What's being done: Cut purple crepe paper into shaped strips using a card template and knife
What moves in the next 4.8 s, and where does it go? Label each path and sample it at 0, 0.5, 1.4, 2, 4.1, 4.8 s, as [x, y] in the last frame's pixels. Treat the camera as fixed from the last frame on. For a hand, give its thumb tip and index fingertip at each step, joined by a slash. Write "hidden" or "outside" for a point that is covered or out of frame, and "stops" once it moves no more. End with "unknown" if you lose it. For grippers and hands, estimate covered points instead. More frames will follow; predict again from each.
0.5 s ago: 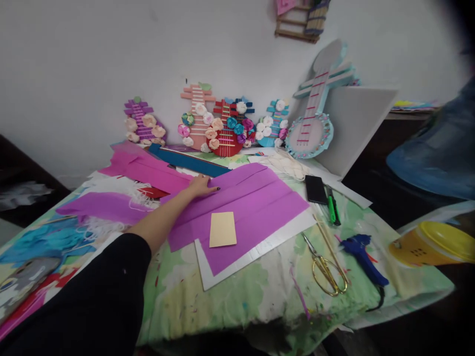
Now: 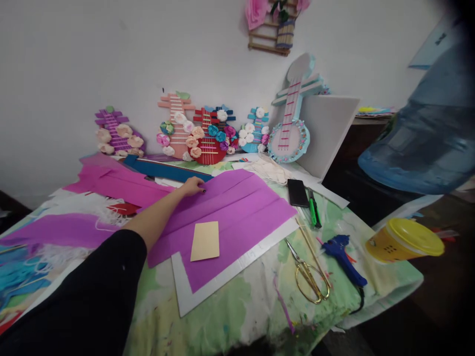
large creased purple crepe paper sheet: [223, 218] [227, 215] [224, 215] [232, 214] [230, 220] [249, 213]
pale yellow card template: [206, 241] [206, 241] [206, 241] [220, 237] [214, 245] [214, 245]
green utility knife: [313, 209] [313, 209] [313, 209] [313, 209] [289, 202] [294, 204]
left hand: [207, 188]/[205, 185] [213, 183]/[212, 178] [189, 297]/[210, 263] [219, 249]/[228, 217] [229, 183]/[228, 178] [262, 171]/[262, 167]

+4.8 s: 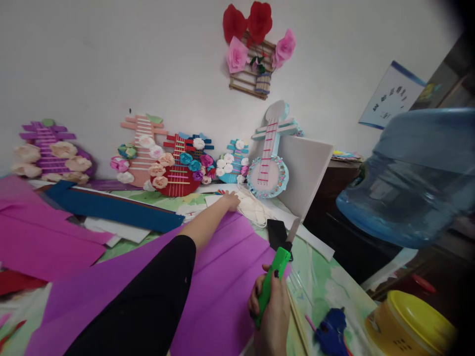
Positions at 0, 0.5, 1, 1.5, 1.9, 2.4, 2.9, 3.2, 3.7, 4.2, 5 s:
large creased purple crepe paper sheet: [212, 287] [211, 275] [211, 275] [200, 282] [207, 277] [220, 269] [203, 275] [198, 277] [203, 273] [215, 262] [199, 266]
green utility knife: [275, 275] [274, 272] [274, 272] [271, 273] [271, 272] [271, 270] [268, 269] [269, 269] [271, 271] [263, 278] [219, 305]
left hand: [240, 208]/[240, 202] [216, 194]/[215, 190] [215, 194]/[211, 189] [224, 206]/[222, 201] [226, 204]/[224, 199] [229, 196]/[227, 191] [224, 206]/[222, 201] [225, 209]/[224, 206] [237, 201]/[237, 198] [232, 196]/[232, 190] [131, 252]/[129, 247]
right hand: [274, 268]/[266, 268] [272, 269]/[265, 267] [272, 268]/[263, 269] [268, 268]/[259, 268] [268, 267]/[259, 267] [270, 266]/[260, 268] [268, 267]/[258, 268] [266, 266]/[259, 267] [277, 269]/[259, 267] [263, 269]/[258, 274] [219, 287]/[222, 291]

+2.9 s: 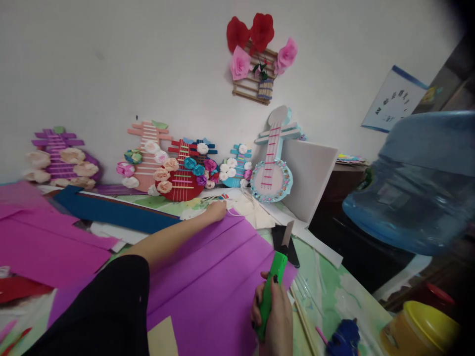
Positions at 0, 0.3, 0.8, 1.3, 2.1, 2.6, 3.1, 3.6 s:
large creased purple crepe paper sheet: [208, 282] [202, 283] [209, 279] [220, 269] [203, 274] [201, 266] [186, 280] [186, 280]
pale yellow card template: [162, 339] [162, 339] [162, 339] [162, 339] [162, 339] [162, 339] [162, 339] [174, 313]
green utility knife: [275, 276] [277, 275] [278, 277] [271, 284] [228, 304] [226, 307] [218, 318] [215, 324]
left hand: [228, 210]/[226, 205] [229, 214]/[227, 210] [241, 205]/[241, 202] [236, 200]/[235, 194] [135, 257]/[134, 251] [129, 244]/[125, 238] [138, 316]/[144, 283] outside/[162, 334]
right hand: [276, 274]/[264, 275] [274, 273]/[265, 274] [285, 276]/[265, 274] [271, 276]/[265, 281] [226, 294]/[228, 299] [217, 311]/[219, 296] [212, 332]/[212, 313] [211, 343]/[208, 323]

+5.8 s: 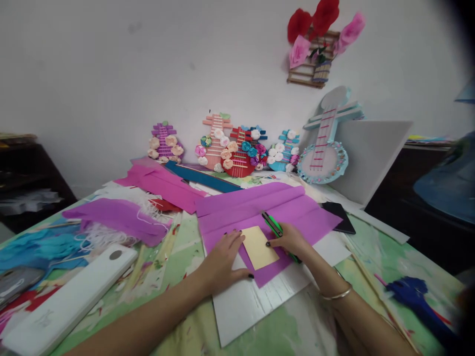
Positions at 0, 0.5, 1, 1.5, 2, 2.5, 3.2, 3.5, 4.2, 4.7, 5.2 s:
pale yellow card template: [259, 247] [256, 243] [255, 242] [252, 242] [256, 232] [249, 246] [251, 249] stops
green utility knife: [278, 232] [276, 235] [267, 231] [263, 232] [277, 225] [266, 233] stops
left hand: [250, 274]/[245, 238] [237, 261]/[238, 240] stops
right hand: [268, 244]/[273, 236] [267, 250]/[270, 240] [257, 251]/[269, 240] [256, 252]/[266, 240] [267, 236]/[267, 227] [260, 250]/[271, 244] [265, 249]/[269, 248] stops

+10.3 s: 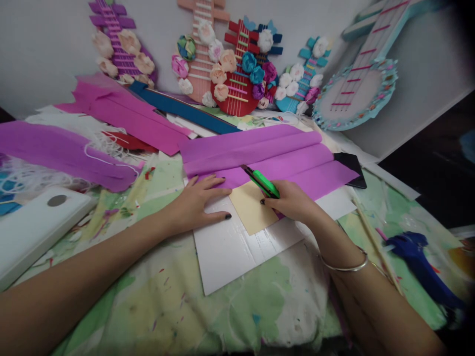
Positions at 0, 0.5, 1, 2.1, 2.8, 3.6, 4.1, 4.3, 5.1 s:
green utility knife: [265, 183] [265, 183] [265, 184] [264, 184] [264, 184] [275, 185] [275, 186] [275, 186] [353, 169]
left hand: [228, 214]/[232, 192] [228, 215]/[232, 191] [228, 215]/[231, 191] [228, 214]/[232, 192] [253, 226]/[256, 197] [258, 228]/[258, 200] [258, 229]/[259, 201] [258, 229]/[258, 201] [255, 229]/[254, 201]
right hand: [269, 202]/[269, 200] [268, 202]/[270, 200] [269, 202]/[270, 200] [267, 201]/[269, 197] [267, 201]/[266, 196] [271, 196]/[269, 190] [272, 197]/[272, 189] [271, 197]/[269, 189] [342, 145]/[316, 152]

